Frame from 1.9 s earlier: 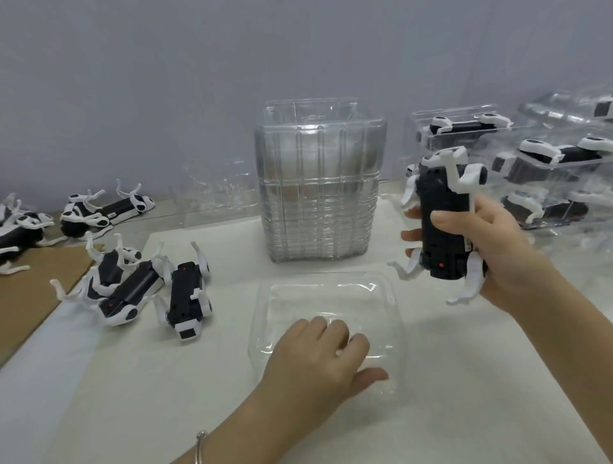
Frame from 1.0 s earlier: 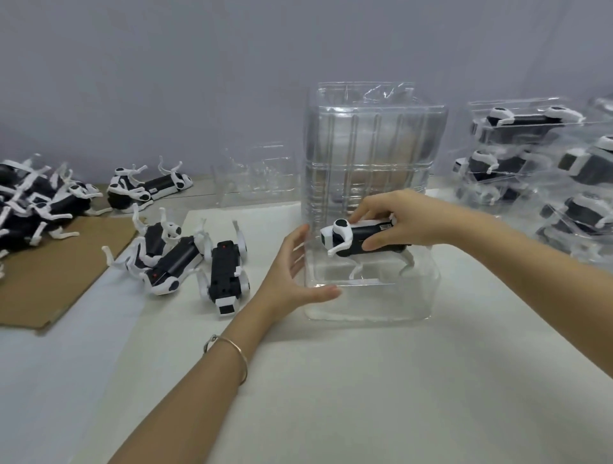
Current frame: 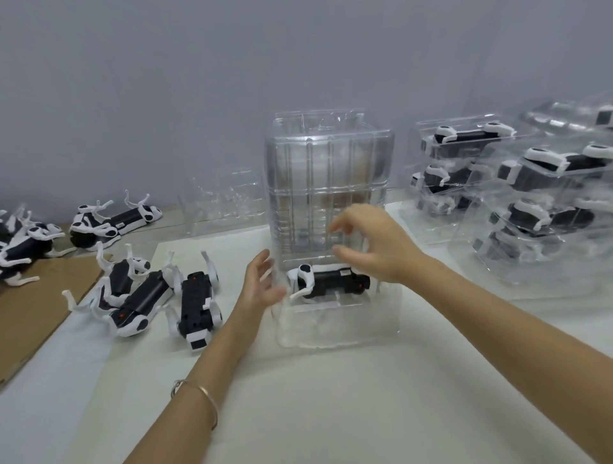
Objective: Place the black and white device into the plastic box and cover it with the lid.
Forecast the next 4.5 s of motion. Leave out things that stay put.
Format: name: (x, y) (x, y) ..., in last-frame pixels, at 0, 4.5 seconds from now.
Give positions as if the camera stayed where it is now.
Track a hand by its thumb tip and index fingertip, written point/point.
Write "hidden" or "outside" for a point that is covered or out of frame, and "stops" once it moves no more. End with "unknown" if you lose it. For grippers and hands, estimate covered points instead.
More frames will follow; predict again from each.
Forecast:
black and white robot dog: (329, 282) (459, 202)
clear plastic box: (335, 306) (466, 218)
left hand: (291, 285)/(275, 253) (337, 213)/(316, 163)
right hand: (332, 246)/(331, 236) (503, 199)/(472, 184)

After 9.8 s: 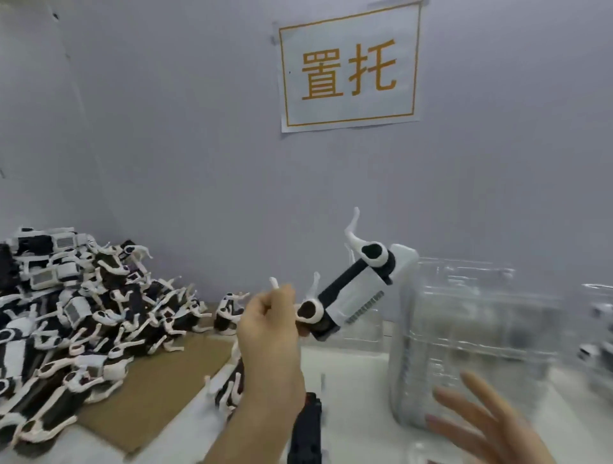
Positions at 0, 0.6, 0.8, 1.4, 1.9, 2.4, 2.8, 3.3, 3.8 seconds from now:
black and white robot dog: hidden (600, 379) (610, 380) outside (519, 431) (509, 452) (487, 449) (467, 458) outside

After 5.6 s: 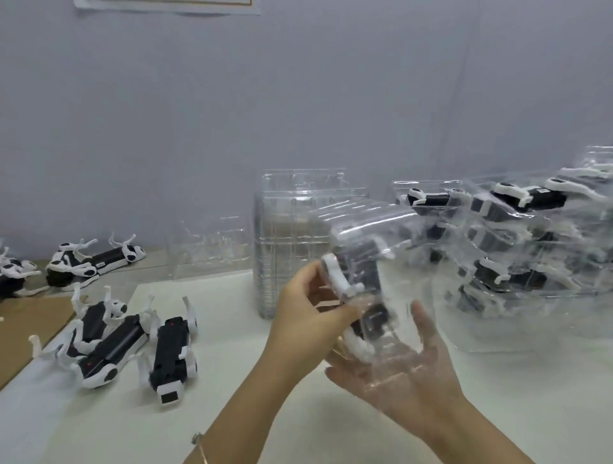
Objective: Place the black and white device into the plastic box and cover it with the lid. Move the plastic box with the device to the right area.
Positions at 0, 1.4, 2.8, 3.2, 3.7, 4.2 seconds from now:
black and white robot dog: (524, 201) (524, 201) (561, 199) (573, 193) stops
clear plastic box: (522, 211) (522, 211) (564, 209) (575, 203) stops
black and white robot dog: (364, 295) (540, 150) (550, 158) (561, 157) (570, 154) (570, 154)
clear plastic box: (378, 301) (539, 163) (559, 166) (572, 163) (576, 162) (576, 162)
stack of boxed robot dogs: (508, 273) (508, 273) (538, 274) (548, 270) (543, 264) (543, 264)
left hand: (377, 300)/(355, 269) (566, 230)/(527, 146) (573, 214)/(494, 264) (567, 209)/(504, 268) (355, 243)/(333, 220) (311, 243)/(263, 211)
right hand: (402, 302)/(358, 302) (612, 135)/(606, 127) outside outside (514, 262)/(546, 236) (294, 212)/(299, 188)

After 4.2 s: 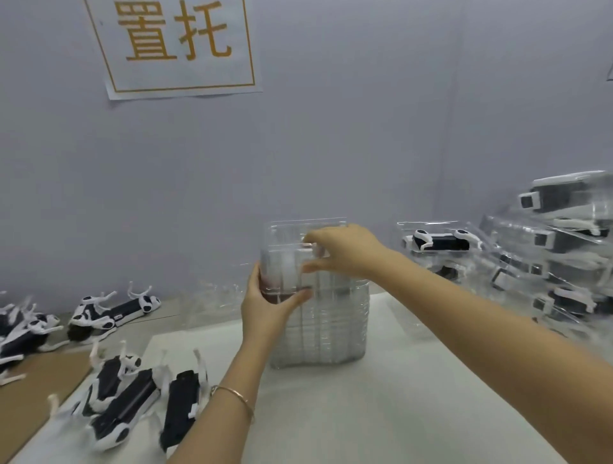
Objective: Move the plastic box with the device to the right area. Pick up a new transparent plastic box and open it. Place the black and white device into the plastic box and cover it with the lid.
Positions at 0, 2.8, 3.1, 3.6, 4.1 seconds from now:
black and white robot dog: hidden hidden (245, 347) (379, 312) (397, 332)
clear plastic box: (311, 260) (321, 451) stops

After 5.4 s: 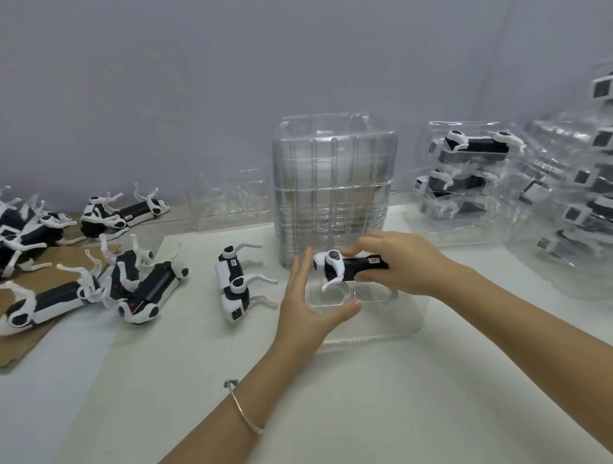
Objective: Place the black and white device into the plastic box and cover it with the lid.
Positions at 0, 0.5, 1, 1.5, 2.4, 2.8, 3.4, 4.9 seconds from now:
black and white robot dog: (352, 266) (347, 277) (356, 276) (343, 274) (372, 267) (396, 249) (465, 202) (519, 109)
clear plastic box: (364, 301) (360, 304) (356, 301) (346, 284) (399, 277) (391, 261) (476, 205) (519, 121)
left hand: (363, 304)/(312, 244) (362, 303)/(307, 245) (340, 258)/(329, 249) (330, 271)/(288, 228) (394, 276)/(370, 249) (308, 245)/(305, 199) (496, 269)/(411, 161) (513, 112)/(476, 181)
right hand: (353, 272)/(339, 248) (341, 277)/(339, 260) (379, 261)/(382, 245) (375, 269)/(381, 240) unknown

